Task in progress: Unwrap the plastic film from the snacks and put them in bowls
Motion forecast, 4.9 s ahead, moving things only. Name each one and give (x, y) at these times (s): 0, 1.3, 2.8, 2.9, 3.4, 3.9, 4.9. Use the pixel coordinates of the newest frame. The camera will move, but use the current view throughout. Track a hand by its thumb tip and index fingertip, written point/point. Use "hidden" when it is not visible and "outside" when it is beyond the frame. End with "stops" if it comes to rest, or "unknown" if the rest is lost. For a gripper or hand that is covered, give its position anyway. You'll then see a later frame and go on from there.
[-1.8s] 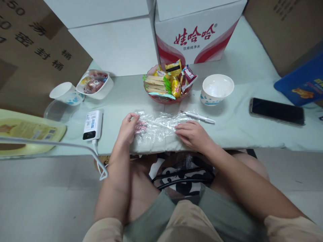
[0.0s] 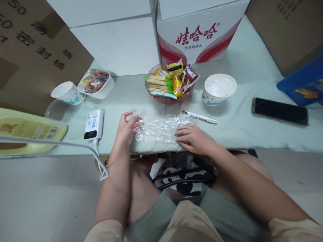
clear plastic film sheet: (160, 129) (166, 135) (176, 129) (176, 129) (169, 134) (171, 136) (172, 131)
left hand: (139, 117)/(131, 114) (146, 112)/(136, 108) (154, 114)/(155, 116) (157, 116)/(158, 115) (166, 132)/(154, 114) (161, 136)/(164, 133) (169, 128)/(166, 126)
right hand: (179, 142)/(175, 144) (190, 125)/(187, 119) (186, 117)/(188, 110) (186, 116)/(189, 109) (179, 133)/(181, 115) (181, 133)/(177, 134) (179, 132)/(177, 133)

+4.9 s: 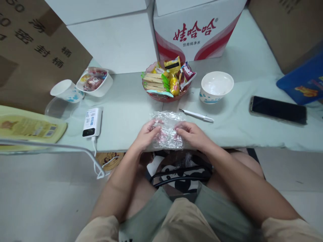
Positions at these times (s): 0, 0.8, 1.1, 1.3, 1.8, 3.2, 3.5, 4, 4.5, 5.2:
clear plastic film sheet: (167, 130) (165, 126) (172, 118) (169, 123) (179, 122) hidden hidden hidden hidden hidden
white paper cup with blue pattern: (217, 87) (217, 87) (217, 87) (217, 87) (217, 87) (230, 71) (244, 13) stops
red bowl filled with snacks: (168, 80) (168, 80) (168, 80) (168, 80) (168, 80) (168, 80) (168, 80) (177, 82) (186, 75) (256, 54)
left hand: (164, 127)/(162, 124) (160, 131)/(153, 118) (162, 128)/(159, 124) (173, 138)/(170, 118) (164, 127)/(163, 117) (159, 109)/(155, 101) (156, 101)/(155, 98) (169, 110)/(169, 101) (176, 112)/(178, 98) (179, 116)/(181, 115)
right hand: (174, 130)/(173, 132) (176, 130)/(179, 113) (180, 129)/(180, 128) (171, 137)/(169, 138) (181, 128)/(186, 128) (235, 82)/(235, 84) (232, 67)/(235, 52) (178, 105)/(183, 103) (194, 94)/(189, 92) (256, 76)/(267, 69)

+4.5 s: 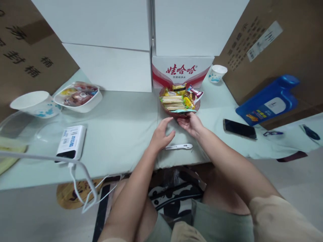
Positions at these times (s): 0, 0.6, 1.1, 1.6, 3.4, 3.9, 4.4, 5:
red bowl filled with snacks: (180, 101) (225, 93) (221, 84) (215, 73) hidden (214, 76) stops
white paper cup with blue pattern: (35, 105) (35, 105) (35, 105) (35, 105) (53, 104) (52, 80) (138, 115) (150, 119)
white rectangular bowl: (78, 97) (78, 97) (78, 97) (78, 97) (92, 103) (96, 95) (161, 107) (170, 97)
left hand: (173, 131)/(174, 119) (176, 134)/(177, 133) (175, 137)/(176, 136) (175, 136)/(175, 137) (143, 145)/(144, 145) (143, 144)/(148, 140) (144, 138)/(146, 132) (148, 131)/(148, 129)
right hand: (186, 116)/(182, 114) (226, 106)/(231, 102) (210, 103)/(225, 92) (203, 95)/(206, 83) (73, 113)/(70, 108) (73, 88)/(70, 87) (148, 117)/(144, 111) (172, 91)/(171, 90)

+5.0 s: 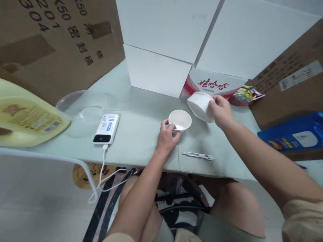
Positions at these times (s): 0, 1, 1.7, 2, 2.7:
white paper cup with blue pattern: (180, 122) (195, 128) (199, 125) stops
white rectangular bowl: (201, 106) (222, 130) stops
white paper cup with blue pattern: hidden (135, 98) (135, 98) (140, 103) (138, 96)
left hand: (176, 132)/(176, 130) (191, 138)/(190, 131) (155, 123)/(149, 115) (143, 115)/(135, 107) unknown
right hand: (208, 102)/(206, 100) (217, 143)/(213, 139) (200, 157)/(198, 161) (196, 158)/(193, 162) (217, 145)/(212, 145)

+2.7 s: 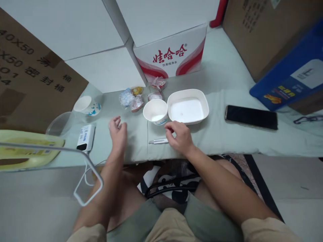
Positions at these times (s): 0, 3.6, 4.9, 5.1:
brown snack packet: (137, 104) (137, 104) (123, 131) (133, 138)
clear plastic film wrapper: (137, 104) (137, 104) (123, 131) (133, 138)
right hand: (167, 131)/(163, 132) (162, 198)/(163, 192) (149, 194)/(147, 191) (148, 158)/(149, 145)

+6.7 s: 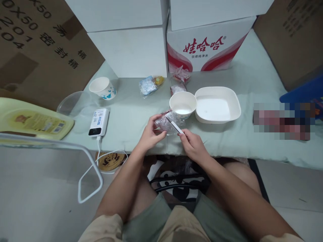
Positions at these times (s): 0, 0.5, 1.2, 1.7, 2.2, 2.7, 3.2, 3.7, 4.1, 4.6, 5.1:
white utility knife: (176, 126) (185, 130) (194, 138) stops
brown snack packet: (166, 124) (154, 120) (163, 127) (161, 132) (166, 130) (164, 130) (176, 132) (181, 129) (219, 104) (209, 112) (209, 112)
clear plastic film wrapper: (166, 124) (153, 120) (163, 129) (159, 140) (158, 139) (160, 143) (165, 137) (140, 133) (148, 128) (137, 133) (150, 150)
left hand: (168, 133)/(161, 117) (152, 122)/(145, 115) (159, 123)/(155, 120) (152, 120)/(151, 131) (154, 124)/(148, 121) (155, 124)/(156, 124) (159, 122)/(156, 124) (125, 114)/(129, 115) (137, 114)/(134, 116) (132, 115)/(135, 116) (139, 115)/(146, 117)
right hand: (180, 134)/(178, 139) (189, 133)/(187, 133) (177, 145)/(175, 149) (169, 155)/(167, 159) (163, 157)/(162, 160) (173, 147)/(167, 151) (168, 140)/(173, 124) (176, 135)/(178, 125) (210, 115)/(218, 100) (201, 112)/(199, 108) (160, 144)/(167, 126)

